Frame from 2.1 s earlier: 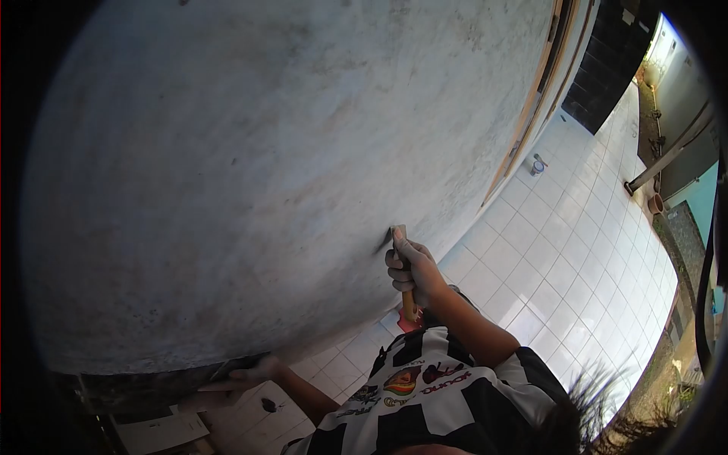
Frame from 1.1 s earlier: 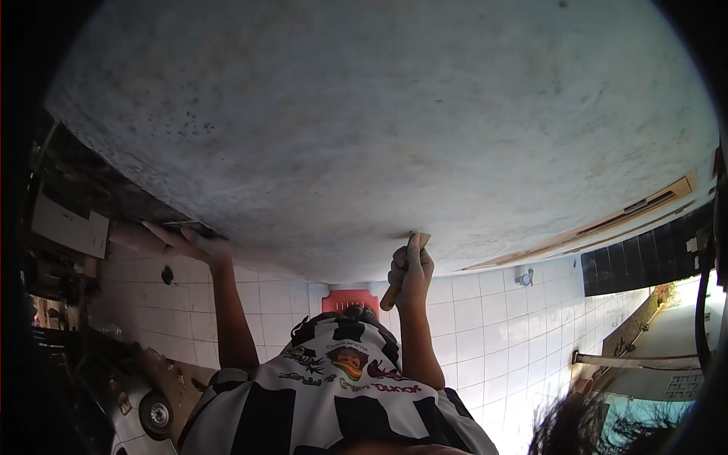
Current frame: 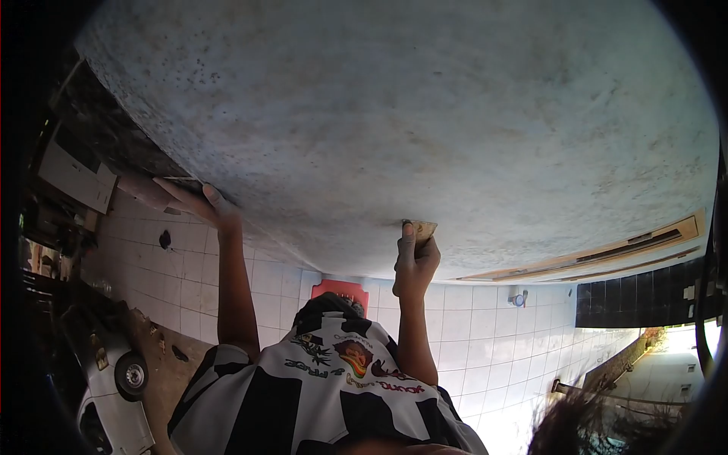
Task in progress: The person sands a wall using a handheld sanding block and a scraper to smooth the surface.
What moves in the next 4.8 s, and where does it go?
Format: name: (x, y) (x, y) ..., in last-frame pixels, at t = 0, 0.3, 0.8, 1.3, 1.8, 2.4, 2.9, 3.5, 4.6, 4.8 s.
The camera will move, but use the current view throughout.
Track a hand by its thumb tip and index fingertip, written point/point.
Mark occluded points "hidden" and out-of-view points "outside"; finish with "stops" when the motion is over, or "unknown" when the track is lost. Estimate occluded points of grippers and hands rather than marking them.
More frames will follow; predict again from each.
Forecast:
metal scraper with wooden handle: (415, 242) (413, 241) (410, 242) (398, 240) (367, 243) (351, 246) (348, 247) (350, 245) stops
right hand: (410, 228)/(407, 243) (403, 226)/(402, 236) (398, 226)/(400, 231) (387, 232)/(384, 239) (365, 236)/(354, 248) (359, 229)/(349, 253) (359, 231)/(343, 253) (358, 228)/(341, 250) (363, 229)/(341, 249) (367, 227)/(343, 246)

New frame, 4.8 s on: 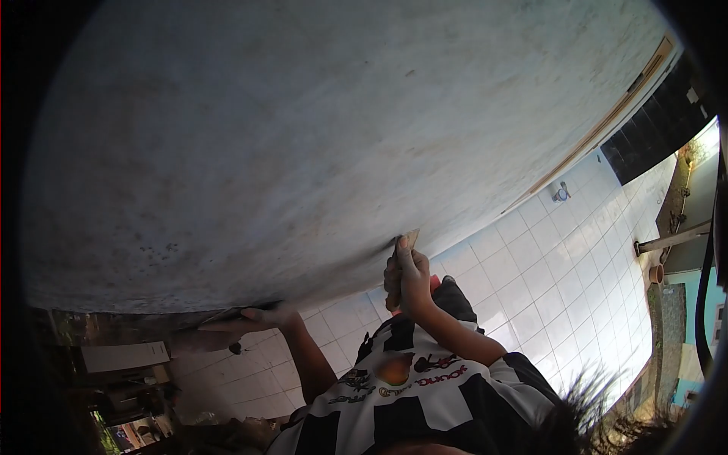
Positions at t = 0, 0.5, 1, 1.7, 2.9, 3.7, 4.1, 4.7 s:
metal scraper with wooden handle: (402, 257) (405, 256) (408, 265) (413, 261) (449, 242) (433, 245) (436, 238) (429, 245)
right hand: (405, 237)/(396, 267) (409, 236)/(401, 265) (417, 236)/(406, 265) (428, 230)/(413, 259) (468, 215)/(450, 239) (440, 221)/(432, 251) (437, 220)/(435, 252) (431, 225)/(428, 254)

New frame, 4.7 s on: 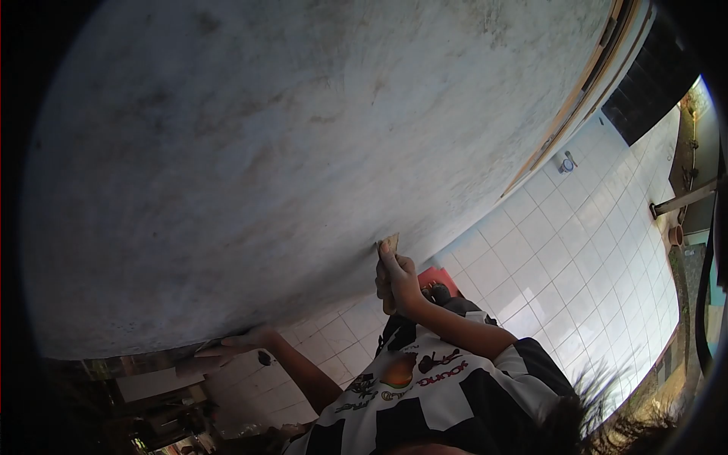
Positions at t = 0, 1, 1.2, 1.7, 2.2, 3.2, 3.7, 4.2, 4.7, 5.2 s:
metal scraper with wooden handle: (387, 262) (389, 252) (385, 257) (388, 257) (384, 268) (402, 250) (379, 274) (386, 269) (393, 262) (376, 281)
right hand: (385, 241)/(387, 271) (386, 236)/(386, 267) (385, 237)/(384, 266) (387, 238)/(387, 270) (392, 235)/(390, 268) (402, 243)/(392, 258) (389, 254)/(379, 271) (394, 254)/(382, 274) (403, 244)/(389, 263) (383, 258)/(375, 279)

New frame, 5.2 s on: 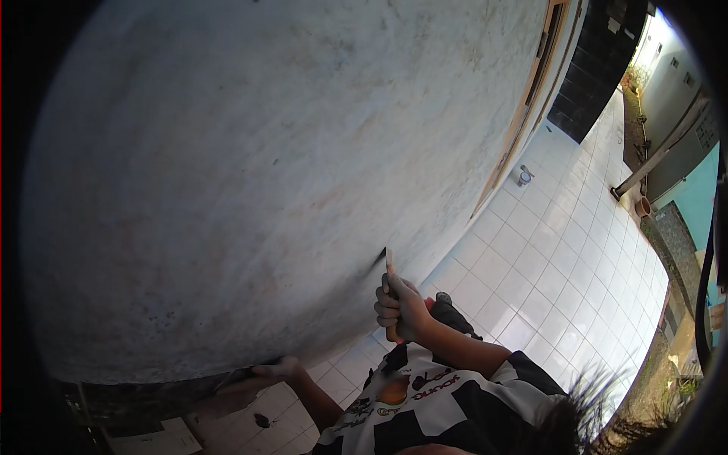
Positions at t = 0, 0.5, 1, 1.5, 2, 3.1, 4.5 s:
metal scraper with wooden handle: (390, 286) (394, 279) (400, 273) (407, 264) (408, 281) (402, 294) (393, 309)
rolled sheet of sandpaper: hidden hidden hidden (223, 402) (226, 402) (212, 386) (160, 373)
right hand: (393, 264)/(389, 284) (397, 261)/(390, 281) (400, 255)/(396, 277) (417, 241)/(410, 262) (408, 268)/(407, 284) (394, 284)/(406, 297) (394, 279)/(393, 312)

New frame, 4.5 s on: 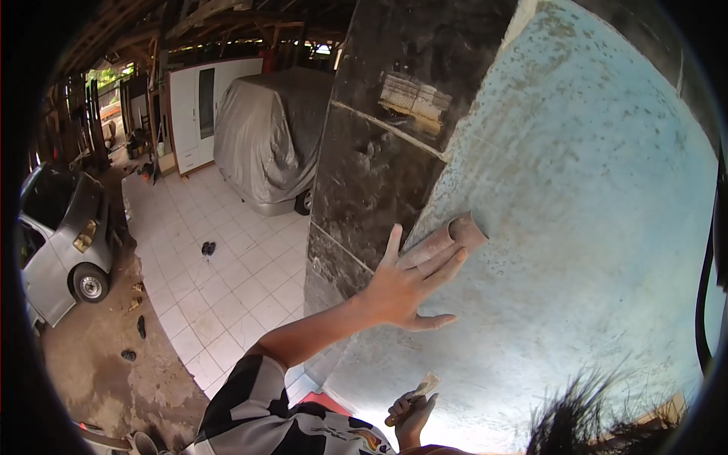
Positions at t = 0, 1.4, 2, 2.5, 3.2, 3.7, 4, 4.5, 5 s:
metal scraper with wooden handle: (414, 398) (494, 384) (451, 387) (439, 385) (441, 393) (455, 389) (463, 387) (432, 382) (416, 376)
rolled sheet of sandpaper: (446, 243) (450, 240) (359, 243) (359, 259) (376, 280) (377, 283) (376, 286) (367, 282) (359, 284)
left hand: (446, 292)/(433, 221) (457, 284)/(446, 220) (395, 283)/(353, 241) (397, 296)/(354, 256) (419, 324)/(369, 278) (423, 338)/(372, 280) (421, 338)/(387, 279) (410, 343)/(388, 282) (412, 344)/(388, 296)
right hand: (441, 393)/(412, 398) (517, 393)/(486, 388) (469, 384)/(446, 389) (459, 381)/(438, 388) (449, 393)/(428, 401) (460, 388)/(437, 398) (467, 389)/(443, 395) (440, 381)/(418, 387) (426, 380)/(405, 386)

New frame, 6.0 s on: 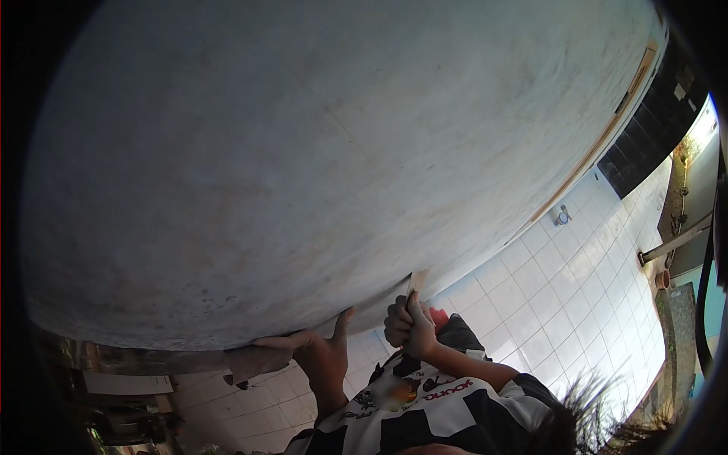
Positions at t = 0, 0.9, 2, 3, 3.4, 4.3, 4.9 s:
metal scraper with wooden handle: (409, 299) (435, 282) (486, 241) (561, 219) (571, 159) hidden hidden
rolled sheet of sandpaper: (258, 361) (256, 361) (268, 351) (274, 350) (270, 353) (263, 344) (259, 348)
left hand: (352, 313)/(292, 311) (348, 313)/(303, 311) (349, 312)/(266, 327) (350, 310)/(264, 332) (342, 311)/(263, 338) (311, 307)/(271, 320) (301, 317)/(265, 324)
right hand: (417, 292)/(408, 320) (440, 275)/(427, 302) (494, 230)/(483, 264) (557, 230)/(559, 208) (572, 187)/(579, 142) unknown

